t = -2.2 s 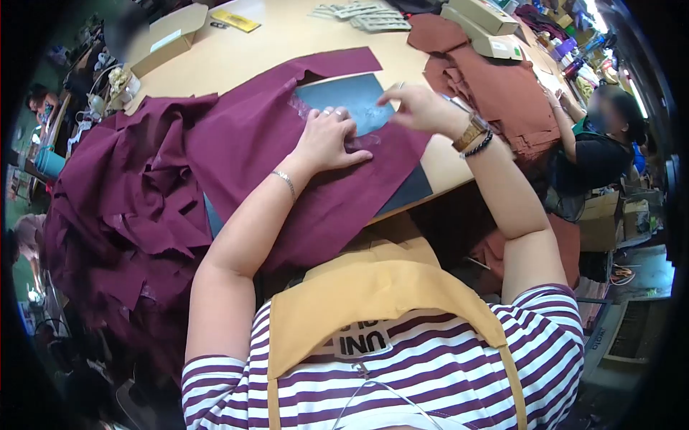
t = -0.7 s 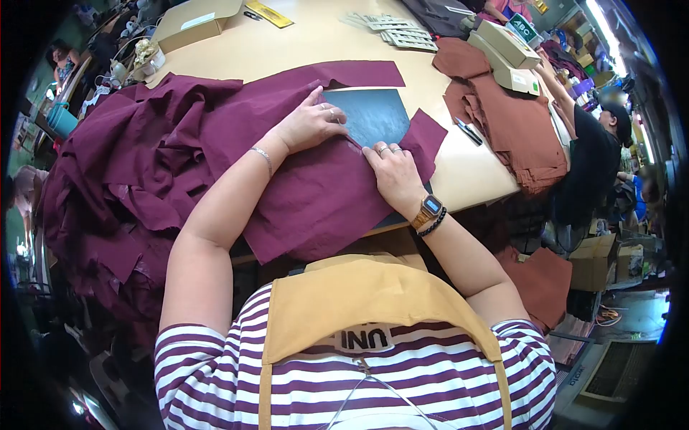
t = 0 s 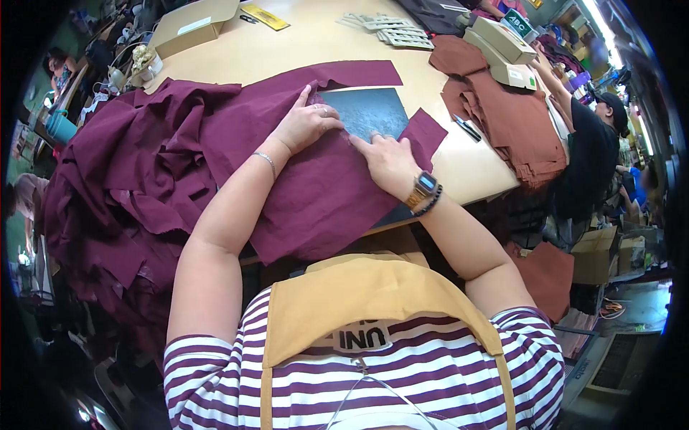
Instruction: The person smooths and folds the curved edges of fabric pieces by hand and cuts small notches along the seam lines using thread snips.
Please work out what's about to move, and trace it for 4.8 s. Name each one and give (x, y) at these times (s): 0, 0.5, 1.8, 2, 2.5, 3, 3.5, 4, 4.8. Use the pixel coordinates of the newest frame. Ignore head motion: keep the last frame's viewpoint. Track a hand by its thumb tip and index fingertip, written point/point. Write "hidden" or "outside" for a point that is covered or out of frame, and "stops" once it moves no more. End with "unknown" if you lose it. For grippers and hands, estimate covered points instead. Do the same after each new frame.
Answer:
maroon fabric piece: (299, 174) (303, 169) (373, 190) (372, 191) (365, 200) (353, 202) (360, 204) (358, 200) (352, 195)
left hand: (329, 125)/(338, 127) (272, 142)/(253, 115) (336, 154)/(341, 147) (330, 162)/(335, 155) (329, 161)/(333, 154) (301, 174)/(305, 169) (290, 179)/(295, 175) (278, 176)/(284, 174) (270, 174)/(272, 170)
right hand: (371, 154)/(358, 141) (407, 162)/(407, 157) (374, 145)/(369, 131) (368, 150)/(362, 131) (349, 170)/(349, 141) (334, 188)/(330, 156) (318, 202)/(318, 167) (312, 204)/(306, 169) (295, 208)/(292, 169)

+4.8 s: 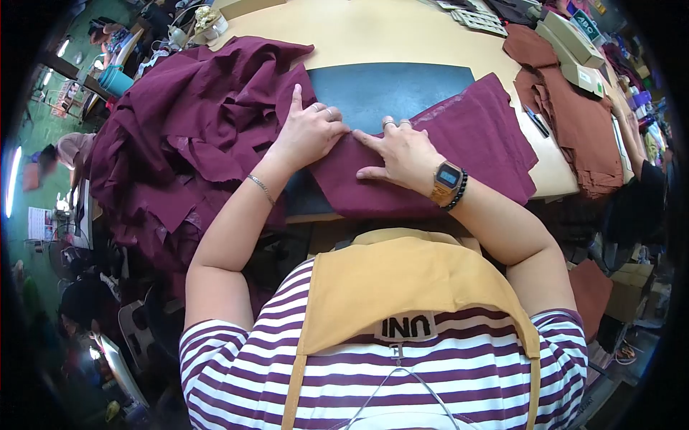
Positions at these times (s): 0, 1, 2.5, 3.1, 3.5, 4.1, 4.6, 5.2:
maroon fabric piece: (420, 167) (183, 244) (226, 311) (197, 308) stops
maroon fabric piece: hidden hidden (252, 88) (252, 88) (251, 62) (378, 87) (380, 84) (370, 79)
left hand: (340, 134)/(342, 131) (107, 224)/(120, 203) (241, 308)/(229, 323) (124, 224)/(118, 221) (252, 47)/(247, 50) (354, 142)/(344, 105) (288, 127)/(278, 115) (303, 120)/(274, 116)
right hand: (362, 171)/(364, 132) outside (391, 135)/(390, 129) (409, 137)/(408, 125) (411, 134)/(412, 125) (477, 111)/(477, 99) (532, 133)/(535, 123) (491, 108)/(493, 119)

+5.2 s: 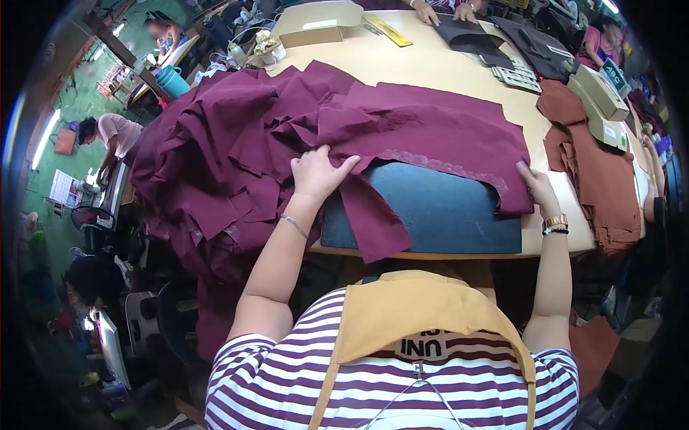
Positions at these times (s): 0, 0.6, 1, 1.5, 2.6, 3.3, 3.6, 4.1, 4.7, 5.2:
maroon fabric piece: (415, 129) (441, 132) (443, 130) (439, 128) (441, 128) (450, 138) (455, 135) (442, 139) (431, 128) (426, 120)
black thread snips: hidden hidden (428, 181) hidden (428, 179) (449, 198) (543, 190) (549, 169) (533, 162) (482, 169)
left hand: (352, 160)/(324, 152) (389, 164)/(388, 162) (381, 168)/(383, 155) (376, 170)/(378, 154) (376, 169)/(378, 156) (376, 175)/(379, 159) (299, 105)/(300, 100) (404, 158)/(394, 125) (442, 167)/(439, 153) (446, 151)/(444, 148)
right hand: (521, 166)/(521, 177) (488, 157)/(474, 161) (427, 168)/(410, 178) unknown

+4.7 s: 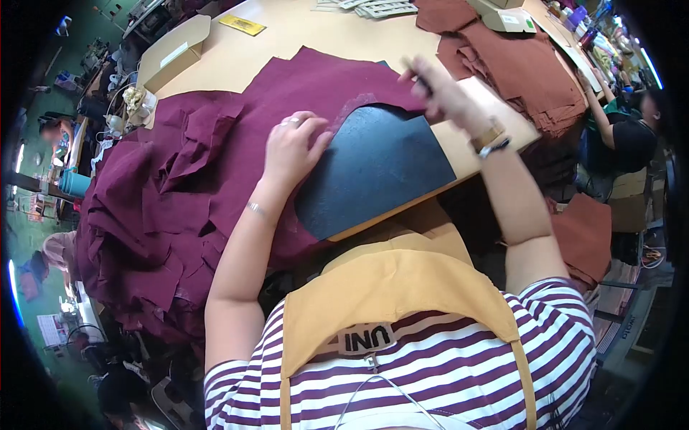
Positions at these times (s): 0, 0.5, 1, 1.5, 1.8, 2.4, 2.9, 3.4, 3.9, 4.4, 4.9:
maroon fabric piece: (301, 102) (294, 97) (293, 97) (293, 96) (292, 98) (291, 112) (276, 130) (286, 181) (309, 159) (315, 164) (316, 167)
black thread snips: (422, 83) (370, 116) (368, 118) (365, 118) (365, 120) (476, 95) (486, 93) stops
left hand: (326, 136)/(317, 124) (324, 118)/(321, 116) (324, 119)/(321, 116) (325, 118)/(321, 115) (324, 119)/(322, 117) (296, 182)/(288, 127) (288, 154)/(265, 108) (348, 179)/(338, 139) (386, 151)/(369, 125) (344, 127)/(354, 128) (341, 126)/(351, 127)
right hand: (411, 61)/(406, 81) (364, 101)/(351, 115) (367, 107)/(355, 120) (362, 105)/(351, 118) (361, 107)/(351, 121) (473, 91)/(484, 83) (378, 148)/(378, 121) (423, 100)/(415, 92) (392, 129)/(383, 119) (398, 132)/(390, 131) (387, 141)/(372, 129)

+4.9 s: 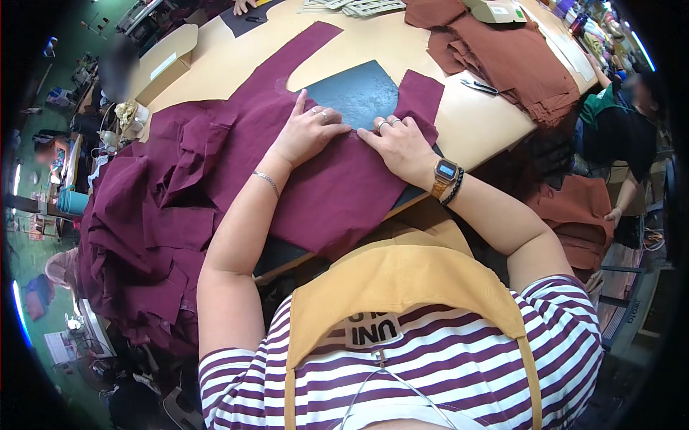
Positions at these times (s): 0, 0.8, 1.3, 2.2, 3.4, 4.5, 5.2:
maroon fabric piece: (312, 172) (301, 171) (307, 173) (371, 170) (372, 179) (363, 181) (352, 185)
left hand: (334, 130)/(345, 130) (318, 114)/(327, 112) (280, 130)/(270, 115) (332, 132)/(322, 113) (320, 159)/(322, 149) (288, 183)/(290, 179) (266, 186)/(271, 182)
right hand: (381, 142)/(366, 131) (361, 132)/(337, 117) (395, 159)/(396, 149) (364, 115)/(354, 104) (362, 127)/(343, 115) (331, 178)/(308, 168) (322, 176)/(293, 175)

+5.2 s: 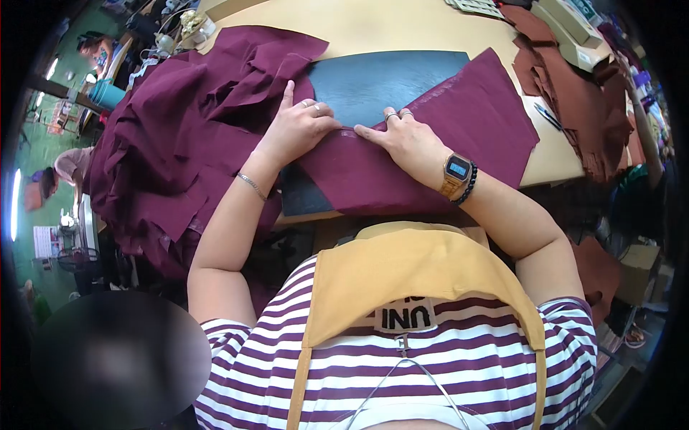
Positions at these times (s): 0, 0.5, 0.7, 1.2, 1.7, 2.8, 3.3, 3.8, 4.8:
maroon fabric piece: (420, 156) (418, 161) (406, 164) (154, 330) (223, 335) (192, 328) (192, 328) hidden hidden
maroon fabric piece: hidden (264, 64) (264, 64) (264, 64) (264, 64) (264, 64) (400, 77) (388, 37) (383, 52)
left hand: (329, 129)/(335, 127) (322, 144)/(307, 124) (346, 190)/(310, 168) (125, 242)/(133, 227) (148, 412)/(146, 408) (143, 195)/(130, 185) (447, 147)/(448, 137) (215, 8)/outside (337, 64)/(347, 64)
right hand: (390, 139)/(360, 127) (413, 135)/(399, 119) (409, 148)/(406, 122) (404, 104)/(401, 80) (418, 103)/(416, 88) (415, 109)/(416, 95) (442, 107)/(448, 82) outside (455, 121)/(467, 102)

